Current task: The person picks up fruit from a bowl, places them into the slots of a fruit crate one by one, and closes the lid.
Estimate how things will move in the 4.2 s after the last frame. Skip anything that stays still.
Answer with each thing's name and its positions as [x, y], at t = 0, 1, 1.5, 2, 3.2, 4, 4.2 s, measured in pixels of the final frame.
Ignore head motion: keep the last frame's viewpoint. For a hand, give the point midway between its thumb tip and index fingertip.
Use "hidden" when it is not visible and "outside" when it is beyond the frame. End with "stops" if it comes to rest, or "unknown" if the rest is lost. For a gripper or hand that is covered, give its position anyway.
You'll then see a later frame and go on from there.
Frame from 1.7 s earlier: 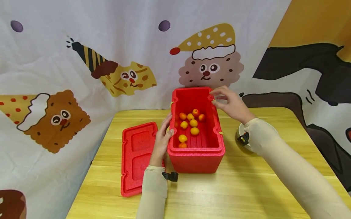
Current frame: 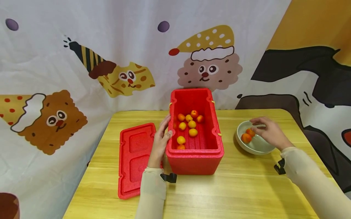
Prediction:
small orange fruit: [246, 138] [247, 139] [247, 139] [248, 138] [246, 128] [242, 112] [239, 110]
right hand: [253, 125] [247, 138] [246, 138] [247, 138] [245, 128] [240, 112] [238, 110]

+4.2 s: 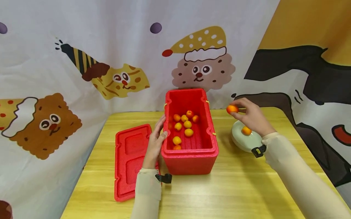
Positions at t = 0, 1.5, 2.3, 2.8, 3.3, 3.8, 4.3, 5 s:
small orange fruit: [232, 109] [217, 99] [197, 99] [190, 102] [196, 127] stops
right hand: [232, 110] [215, 99] [196, 100] [189, 102] [189, 103] [199, 95] [218, 92] [243, 107]

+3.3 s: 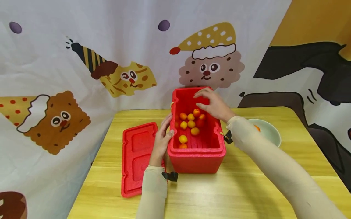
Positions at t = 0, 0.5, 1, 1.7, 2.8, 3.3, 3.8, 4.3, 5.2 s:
small orange fruit: [256, 129] [256, 129] [256, 129] [256, 129] [255, 130] [254, 130] [254, 131] [256, 130] [259, 114]
right hand: [196, 102] [207, 94] [227, 90] [252, 106] [253, 126] [254, 131] [253, 131] [255, 130] [259, 113]

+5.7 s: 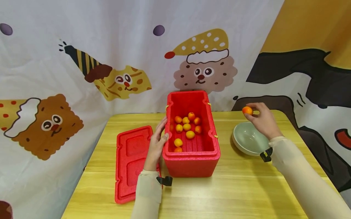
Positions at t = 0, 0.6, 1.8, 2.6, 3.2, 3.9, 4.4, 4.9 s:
small orange fruit: [247, 111] [236, 100] [210, 97] [196, 101] [194, 134] stops
left hand: [168, 126] [169, 127] [169, 126] [169, 125] [169, 125] [169, 125] [147, 143] [114, 164]
right hand: [248, 110] [235, 100] [209, 96] [194, 101] [194, 104] [222, 108] [234, 146] [175, 186]

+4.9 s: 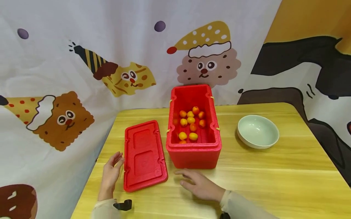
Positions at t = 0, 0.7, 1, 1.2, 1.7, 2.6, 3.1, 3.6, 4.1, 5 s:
red foam lid: [144, 154] [144, 153] [141, 156] [133, 157] [117, 151] [187, 110] [193, 100] [190, 62] [195, 101] [192, 111]
left hand: [122, 156] [125, 161] [122, 164] [115, 167] [92, 157] [159, 111] [167, 103] [159, 90] [160, 100] [169, 113]
right hand: [177, 177] [160, 149] [160, 151] [155, 149] [143, 142] [214, 104] [222, 94] [231, 79] [231, 88] [217, 107]

